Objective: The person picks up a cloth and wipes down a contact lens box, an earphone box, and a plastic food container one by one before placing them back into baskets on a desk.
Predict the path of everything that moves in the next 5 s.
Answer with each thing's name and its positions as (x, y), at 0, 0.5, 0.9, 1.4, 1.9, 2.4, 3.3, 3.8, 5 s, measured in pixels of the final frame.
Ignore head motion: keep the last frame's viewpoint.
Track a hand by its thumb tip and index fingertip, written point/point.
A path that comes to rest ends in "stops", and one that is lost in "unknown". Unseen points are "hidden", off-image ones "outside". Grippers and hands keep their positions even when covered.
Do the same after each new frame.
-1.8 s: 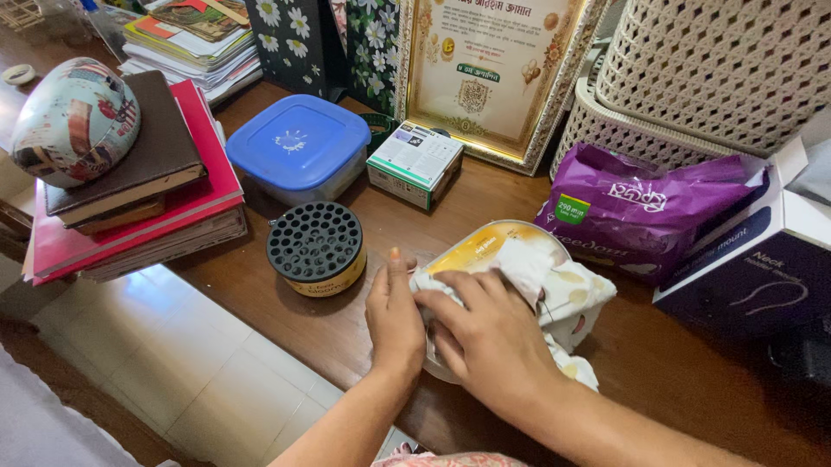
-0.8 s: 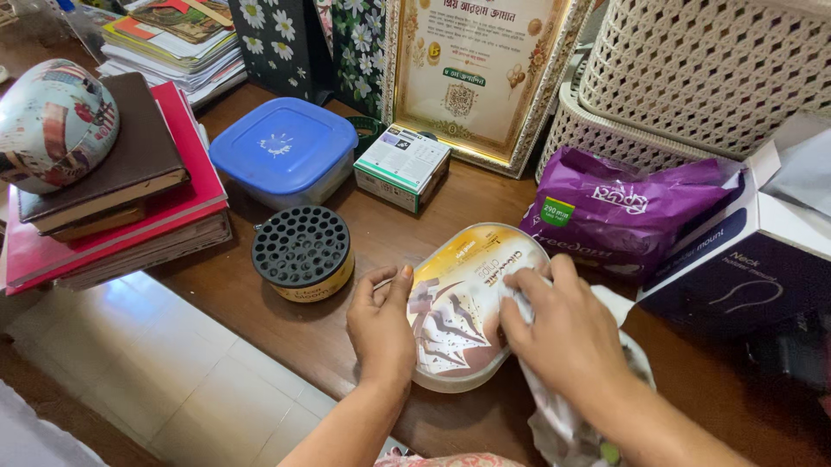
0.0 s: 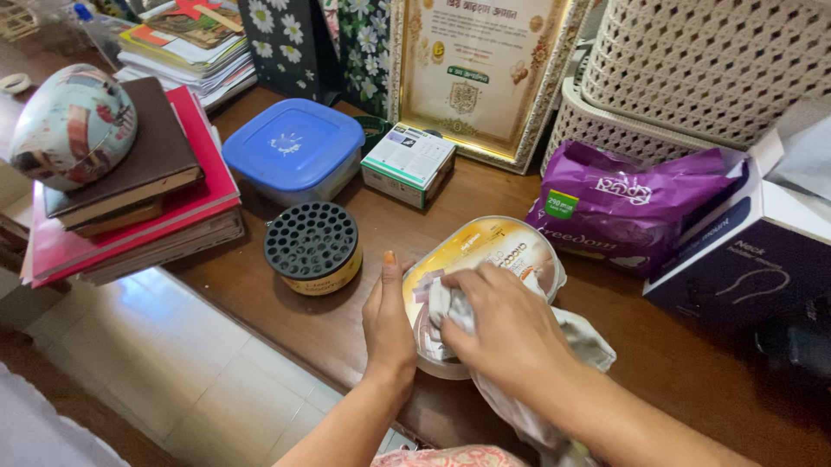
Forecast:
oval plastic ice cream tub: (478, 288) (473, 282) (479, 287) (481, 298) (476, 293) (476, 292) (513, 290) (592, 306) (617, 350)
white patterned cloth: (539, 357) (540, 294) (559, 312) (603, 391) (576, 387) (541, 376) outside stops
left hand: (385, 259)/(422, 263) (381, 265)/(402, 256) (395, 266)/(411, 267) (420, 275)/(406, 261) (411, 273)/(411, 268) (401, 271)/(410, 272) (413, 275)/(422, 276) (477, 311)/(480, 304) (506, 317)/(522, 320)
right hand: (446, 325)/(449, 285) (431, 352)/(413, 324) (448, 370)/(421, 335) (530, 332)/(521, 290) (550, 285)/(569, 253) (570, 274)/(571, 272) (607, 296)/(571, 287) (665, 321)/(606, 321) (698, 353)/(641, 368)

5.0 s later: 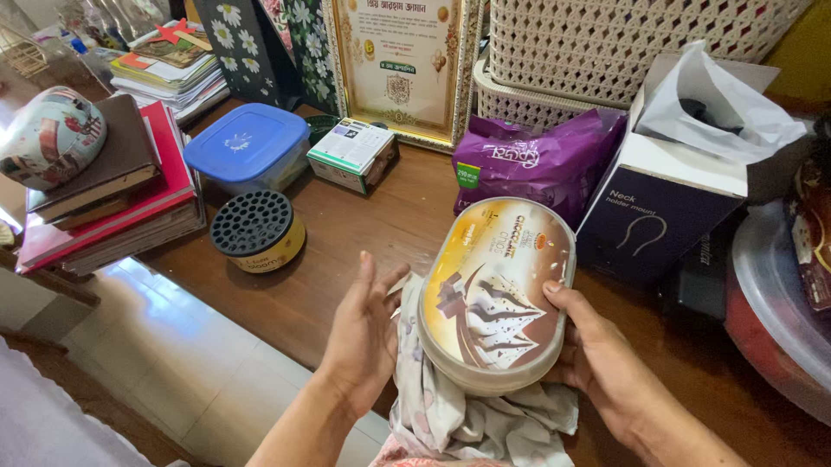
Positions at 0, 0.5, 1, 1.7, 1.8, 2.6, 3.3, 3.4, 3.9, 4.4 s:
oval plastic ice cream tub: (496, 291) (474, 291) (465, 269) (525, 244) (529, 241) (540, 162) (671, 51) (689, 47) outside outside
left hand: (365, 256)/(415, 270) (317, 277)/(401, 271) (397, 272)/(432, 272) (423, 234)/(437, 251) (441, 221)/(452, 237) (465, 142)/(471, 158) (505, 26)/(531, 62) (512, 21)/(533, 59) (550, 68)/(566, 86) (558, 70)/(580, 83)
right hand: (553, 283)/(528, 308) (542, 292)/(505, 310) (529, 270)/(495, 293) (597, 231)/(561, 250) (599, 227)/(562, 247) (584, 255)/(616, 128) (604, 228)/(714, 100) (617, 218)/(734, 91) (672, 157)/outside (721, 97)/outside

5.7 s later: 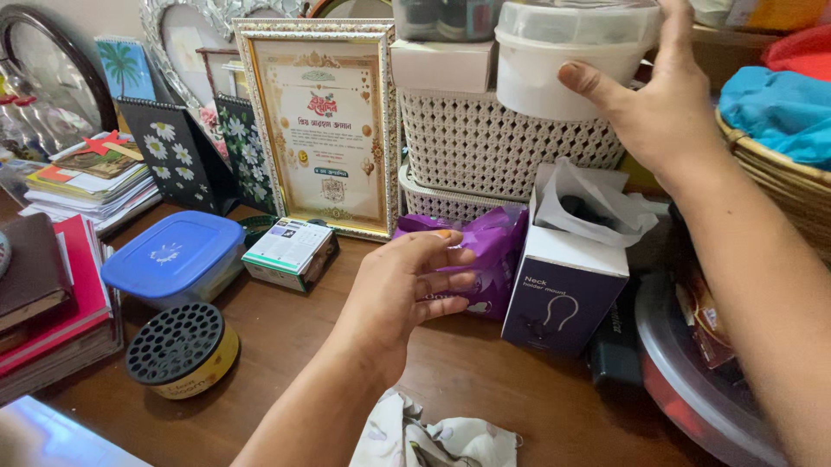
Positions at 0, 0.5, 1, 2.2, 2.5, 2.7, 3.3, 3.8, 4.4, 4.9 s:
oval plastic ice cream tub: (571, 54) (575, 39) (575, 31) (584, 69) (584, 69) (584, 69) hidden hidden hidden hidden
white patterned cloth: (435, 438) (435, 438) (435, 438) (435, 438) (435, 438) (435, 438) outside (318, 459) (277, 372) (305, 372)
left hand: (438, 234)/(459, 240) (458, 239)/(478, 241) (512, 217)/(523, 224) (439, 263)/(455, 267) (390, 299)/(409, 304) (391, 336)/(397, 336) (420, 446)/(406, 405) (286, 377)/(242, 342) (282, 301)/(252, 264) (305, 280)/(256, 243)
right hand: (565, 86)/outside (570, 69)/outside (565, 55)/outside (453, 216)/(489, 114) (426, 345)/(439, 246) (435, 446)/(437, 342) (459, 434)/(454, 414) (411, 335)/(403, 346) (292, 398)/(330, 328) (338, 391)/(342, 358)

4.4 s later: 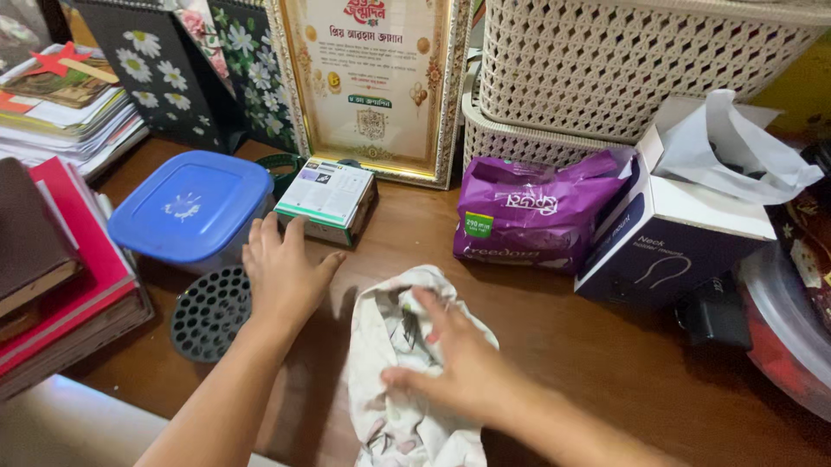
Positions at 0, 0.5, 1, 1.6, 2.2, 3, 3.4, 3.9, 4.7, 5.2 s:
white patterned cloth: (415, 363) (417, 351) (465, 330) (408, 324) (404, 297) (465, 347) (409, 321) (404, 330) (429, 326) (452, 337)
green and white earphone box: (326, 200) (331, 196) (375, 253) (342, 302) (341, 296) (380, 306) (384, 349) (361, 319) (379, 308) (380, 315)
left hand: (340, 259)/(301, 217) (357, 233)/(294, 190) (381, 310)/(328, 222) (385, 351)/(324, 276) (386, 334)/(333, 283) (366, 342)/(306, 317) (363, 342)/(326, 310) (357, 335)/(327, 305) (405, 337)/(327, 297) (420, 347)/(328, 286)
right hand: (394, 375)/(416, 292) (427, 358)/(423, 322) (487, 309)/(481, 281) (382, 342)/(360, 270) (367, 296)/(377, 228) (446, 297)/(442, 270) (387, 343)/(360, 283) (367, 288)/(350, 253) (413, 270)/(422, 258) (447, 265)/(425, 272)

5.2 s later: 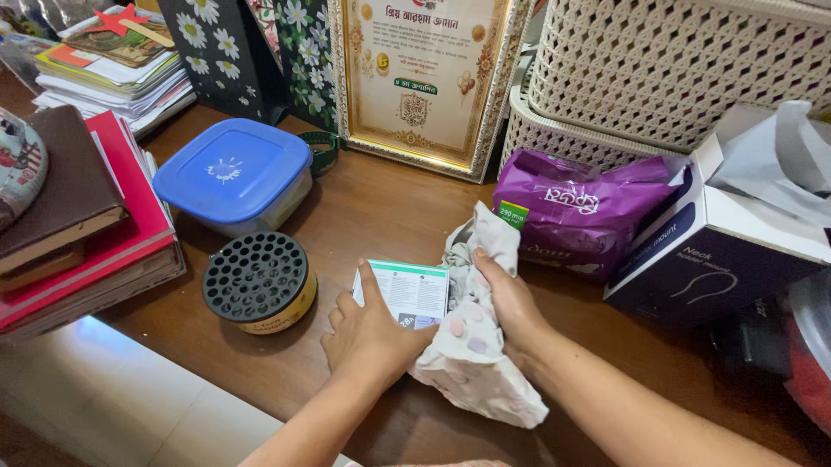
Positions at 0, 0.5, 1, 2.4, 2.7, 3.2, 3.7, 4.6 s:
white patterned cloth: (476, 324) (477, 356) (485, 363) (399, 302) (432, 312) (468, 355) (487, 405) (487, 405)
green and white earphone box: (405, 296) (406, 299) (440, 301) hidden (379, 329) (382, 325) (401, 270) (529, 257)
left hand: (443, 330)/(358, 261) (452, 338)/(354, 265) (460, 323)/(427, 284) (365, 265)/(426, 269) (360, 273)/(429, 277) (340, 289)/(400, 302) (341, 231)/(406, 236) (435, 204)/(488, 281)
right hand: (477, 254)/(453, 259) (478, 291)/(448, 298) (496, 270)/(448, 283) (385, 369)/(374, 296) (405, 303)/(389, 243) (427, 265)/(427, 244) (464, 335)/(475, 229) (545, 354)/(575, 246)

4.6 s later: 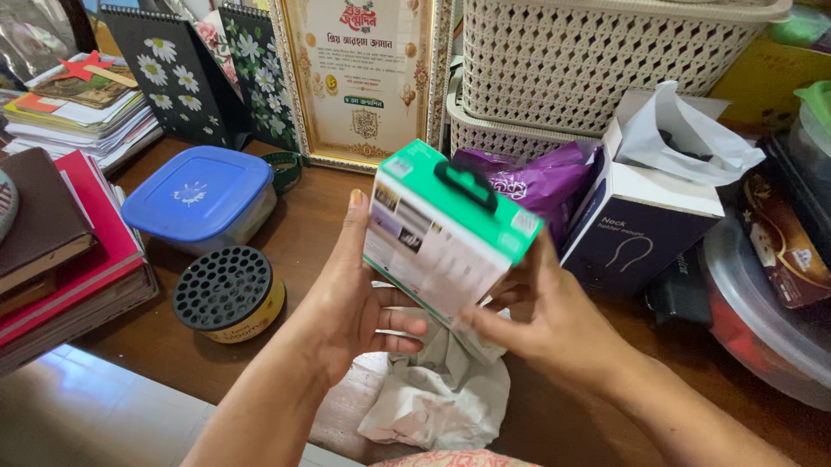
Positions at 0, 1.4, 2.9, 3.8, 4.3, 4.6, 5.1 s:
green and white earphone box: (448, 233) (701, 103) outside outside outside outside outside
left hand: (355, 194)/(423, 263) (628, 87)/(600, 113) outside outside outside outside outside
right hand: (467, 316)/(487, 219) (730, 240)/(776, 91) outside outside outside outside outside

